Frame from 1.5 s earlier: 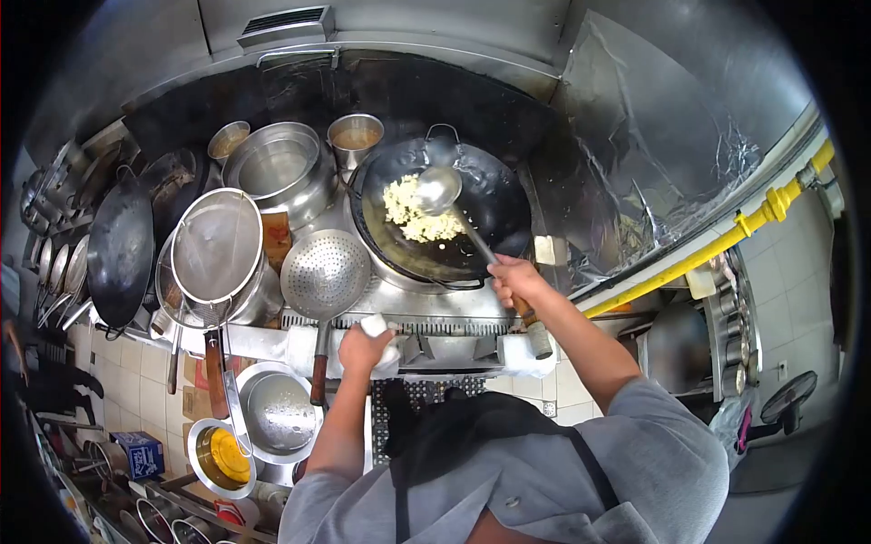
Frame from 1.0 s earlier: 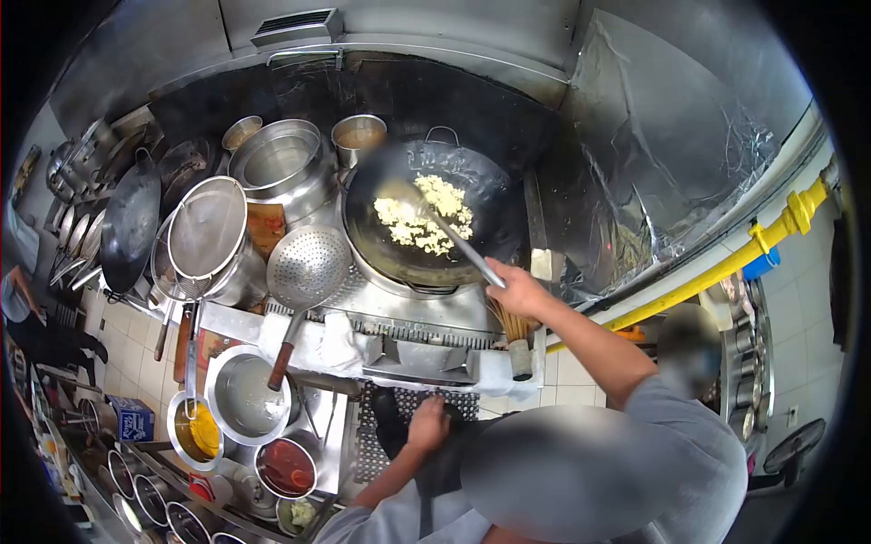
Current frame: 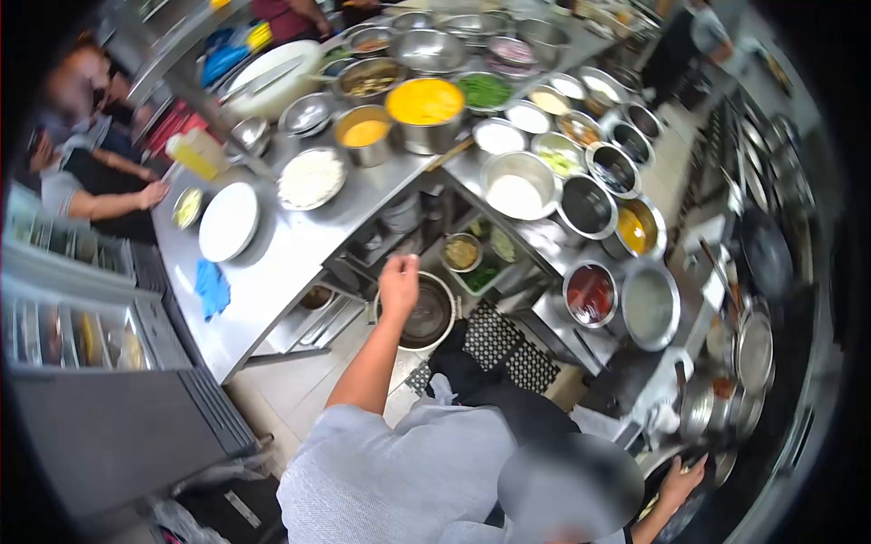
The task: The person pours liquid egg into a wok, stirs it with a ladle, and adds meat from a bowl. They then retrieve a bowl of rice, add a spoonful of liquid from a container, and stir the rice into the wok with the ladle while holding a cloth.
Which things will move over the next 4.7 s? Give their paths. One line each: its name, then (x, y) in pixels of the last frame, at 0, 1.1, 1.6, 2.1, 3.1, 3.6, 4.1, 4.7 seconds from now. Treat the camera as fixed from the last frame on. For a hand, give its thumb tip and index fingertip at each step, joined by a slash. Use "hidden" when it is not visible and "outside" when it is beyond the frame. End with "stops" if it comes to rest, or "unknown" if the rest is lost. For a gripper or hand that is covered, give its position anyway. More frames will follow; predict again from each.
steel rice bowl: (312, 178) (376, 206) (395, 194) (399, 179) (435, 167) (460, 144) (481, 126) (469, 135)
small metal spoon: hidden hidden (507, 129) (513, 132) (516, 134) (519, 119) (522, 108) (541, 111)
left hand: (413, 255)/(409, 261) (358, 261)/(357, 255) (378, 254)/(377, 247) (382, 235)/(384, 227) (410, 225)/(411, 217) (437, 192)/(440, 192) (458, 167)/(462, 168) (441, 186)/(444, 180)
right hand: (680, 461)/(709, 453) (487, 134)/(484, 133) (514, 122)/(514, 126) (526, 119)/(524, 126) (532, 124)/(529, 131) (536, 108)/(533, 113) (544, 93)/(540, 99) (551, 105)/(548, 111)

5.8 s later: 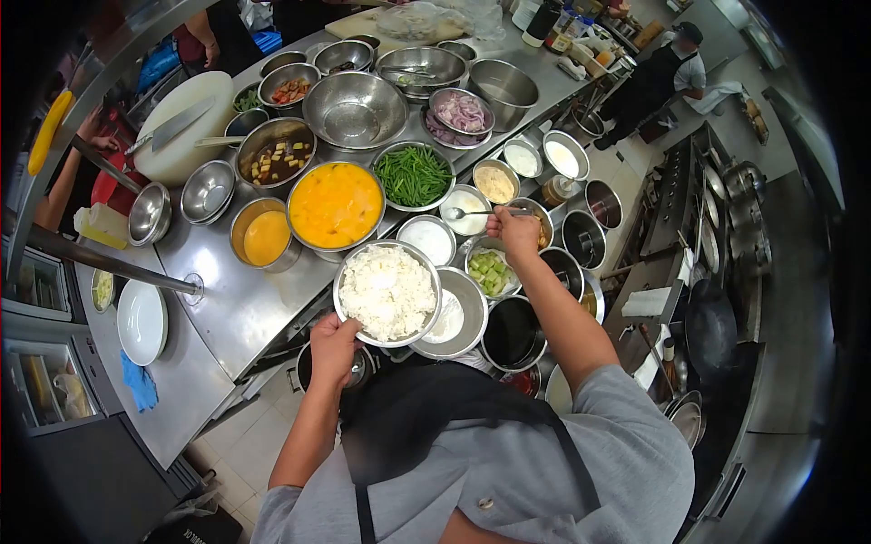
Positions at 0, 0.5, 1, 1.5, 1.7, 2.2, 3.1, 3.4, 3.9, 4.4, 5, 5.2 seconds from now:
steel rice bowl: (388, 292) (432, 249) (425, 266) (426, 271) (425, 271) (426, 264) (461, 239) (420, 299) (360, 400) (451, 463) outside outside
small metal spoon: (479, 214) (505, 208) (516, 185) (508, 187) (510, 186) (510, 189) (537, 203) (510, 190) hidden hidden hidden hidden
left hand: (358, 319)/(364, 312) (403, 271)/(408, 262) (390, 293)/(397, 282) (393, 297)/(399, 287) (391, 297)/(398, 287) (394, 290)/(400, 284) (431, 262)/(436, 252) (389, 331)/(394, 320) (336, 434)/(337, 418) (414, 471)/(424, 461) (627, 543)/(624, 543) outside
right hand: (498, 207)/(495, 210) (529, 202)/(525, 202) (527, 181)/(523, 184) (522, 183)/(519, 185) (526, 183)/(524, 185) (524, 185)/(521, 186) (564, 196)/(557, 197) (517, 182)/(519, 182) (514, 256)/(549, 225) (512, 542)/(519, 540) outside outside

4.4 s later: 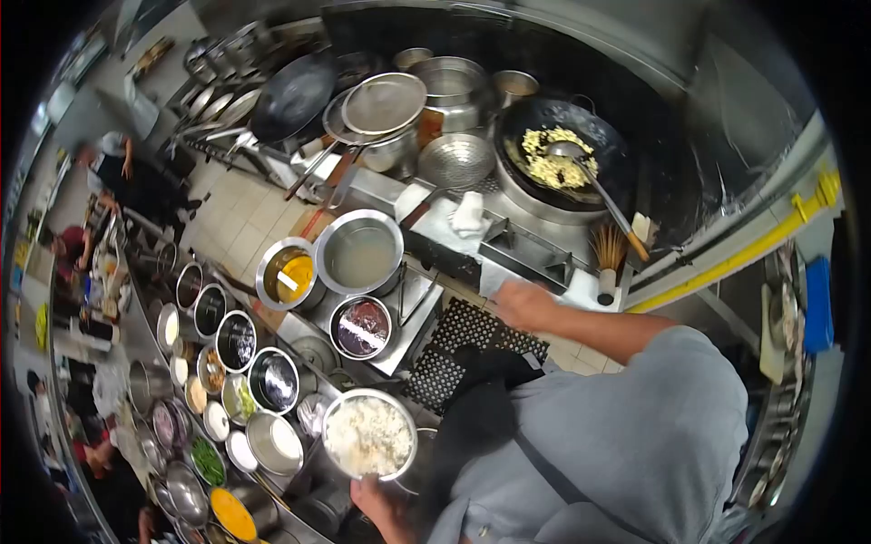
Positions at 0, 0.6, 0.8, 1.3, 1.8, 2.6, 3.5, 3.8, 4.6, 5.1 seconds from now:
long steel ladle with wooden grip: (602, 194) (648, 185) (656, 191) (625, 164) (599, 159) (585, 177) stops
steel rice bowl: (369, 435) (533, 118) (553, 132) (528, 72) (413, 304) outside hidden hidden hidden hidden
left hand: (371, 474)/(366, 462) (509, 117)/(509, 121) (544, 128)/(538, 130) (511, 70)/(500, 77) (374, 332)/(379, 331) outside (450, 324)/(437, 317) (456, 295)/(449, 284) (471, 227)/(458, 217) (461, 229)/(447, 218)
right hand: (499, 311)/(498, 300) (652, 253)/(660, 230) (660, 266)/(662, 248) (644, 207)/(640, 194) (609, 177)/(605, 169) (469, 307)/(462, 297) (532, 318)/(531, 317) (533, 315)/(531, 316) (541, 317)/(539, 318) (540, 320)/(538, 321)

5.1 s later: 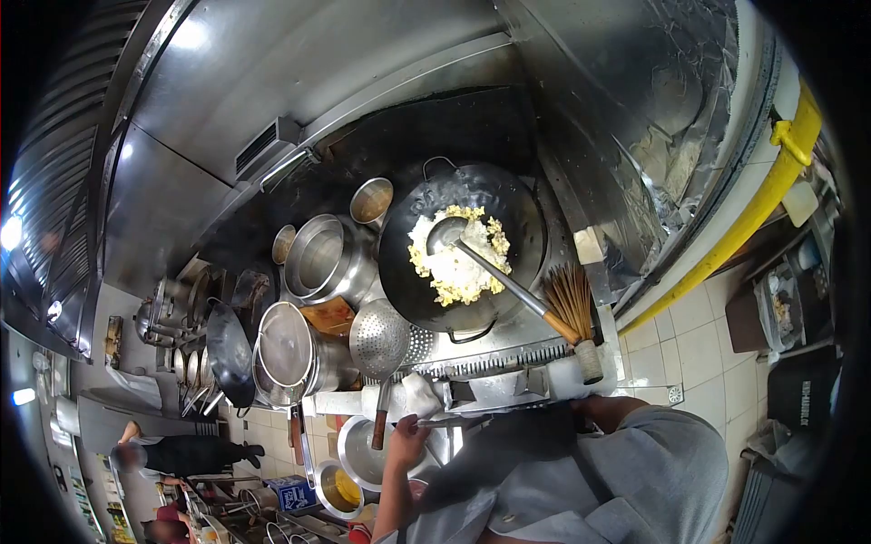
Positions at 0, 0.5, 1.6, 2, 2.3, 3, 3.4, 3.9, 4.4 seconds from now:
long steel ladle with wooden grip: (502, 279) (502, 279) (502, 279) (502, 279) (502, 279) (407, 168) (424, 186) (459, 241) (450, 226)
white folded cloth: (419, 396) (419, 396) (418, 395) (419, 387) (408, 402) (430, 387) (456, 351) (482, 351) (479, 374)
black two-handled wok: (461, 249) (461, 249) (461, 249) (461, 249) (461, 249) (461, 249) (461, 249) (458, 264) (459, 268)
left hand: (427, 427)/(413, 417) (426, 424)/(410, 414) (426, 412)/(404, 406) (430, 399)/(406, 391) (403, 406)/(412, 390) (418, 373)/(429, 372) (432, 332)/(454, 331) (463, 344)/(473, 341) (462, 363)/(471, 361)
right hand: (566, 397)/(567, 396) (567, 396)/(567, 395) (568, 395)/(568, 395) (577, 401)/(577, 401) (567, 371)/(568, 377) (372, 113)/(380, 126) (364, 158)/(376, 164) (401, 189)/(411, 194) (406, 170)/(419, 183)

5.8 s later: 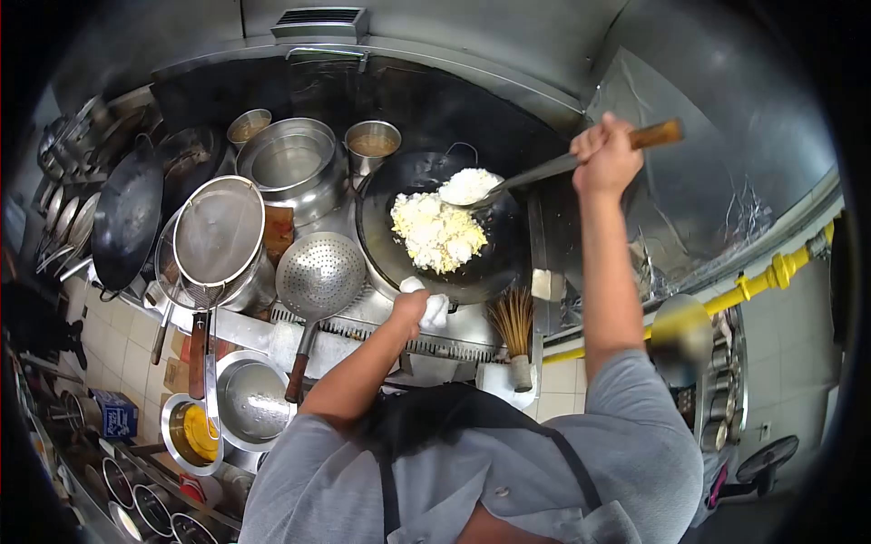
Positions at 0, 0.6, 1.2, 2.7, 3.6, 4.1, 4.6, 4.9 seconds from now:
long steel ladle with wooden grip: (544, 170) (493, 176) (476, 184) (545, 207) (487, 231) (505, 193) (501, 186) (485, 183)
white folded cloth: (429, 303) (429, 304) (427, 303) (428, 371) (434, 317) (434, 303) stops
black two-handled wok: (442, 226) (441, 225) (440, 226) (443, 259) (445, 233) (443, 226) stops
left hand: (427, 290)/(432, 293) (433, 288)/(440, 291) (430, 291)/(437, 292) (428, 343)/(436, 342) (434, 312)/(441, 314) (431, 290)/(435, 291) stops
right hand: (600, 119)/(601, 139) (505, 117)/(509, 134) (497, 123)/(502, 137) (588, 153)/(596, 170) (527, 189)/(535, 207) (552, 135)/(557, 150) (517, 126)/(522, 141) (508, 120)/(512, 133)

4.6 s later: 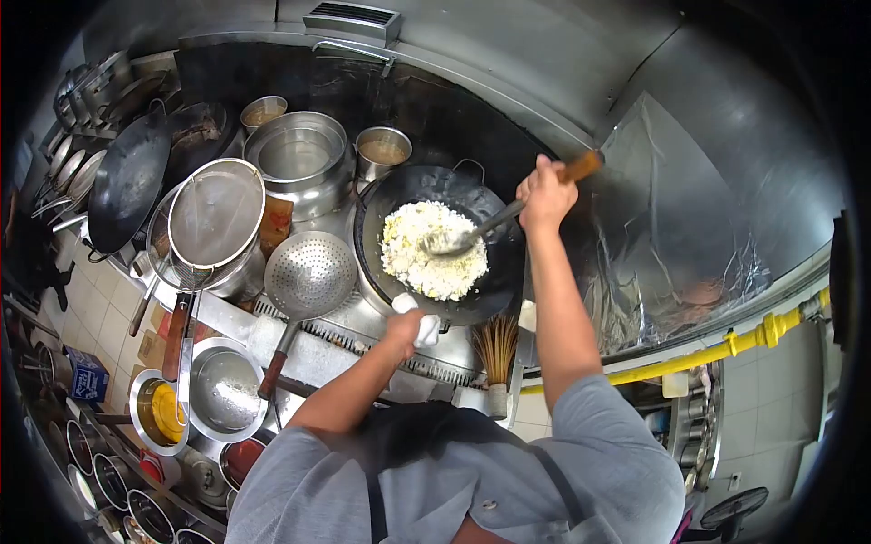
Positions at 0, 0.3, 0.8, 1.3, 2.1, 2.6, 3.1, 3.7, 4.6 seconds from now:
long steel ladle with wooden grip: (506, 214) (490, 207) (485, 198) (503, 234) (483, 234) (480, 233) (522, 256) (511, 267) (545, 256)
white folded cloth: (422, 322) (421, 323) (420, 325) (420, 322) (418, 321) (419, 322) (433, 348) (423, 345) (389, 388)
black two-handled wok: (441, 245) (438, 244) (437, 244) (441, 245) (441, 244) (438, 245) (441, 269) (449, 259) (437, 276)
left hand: (421, 311)/(425, 313) (421, 311)/(425, 313) (421, 311)/(427, 314) (421, 309)/(426, 311) (420, 311)/(425, 312) (422, 306)/(427, 308) (434, 326)/(446, 329) (422, 340)/(431, 344) (400, 363)/(408, 363)
right hand: (533, 157)/(536, 173) (525, 149)/(527, 163) (523, 148)/(524, 164) (550, 182)/(554, 197) (516, 184)/(522, 201) (512, 176)/(515, 189) (564, 163)/(567, 178) (558, 219)/(558, 240) (597, 219)/(600, 243)

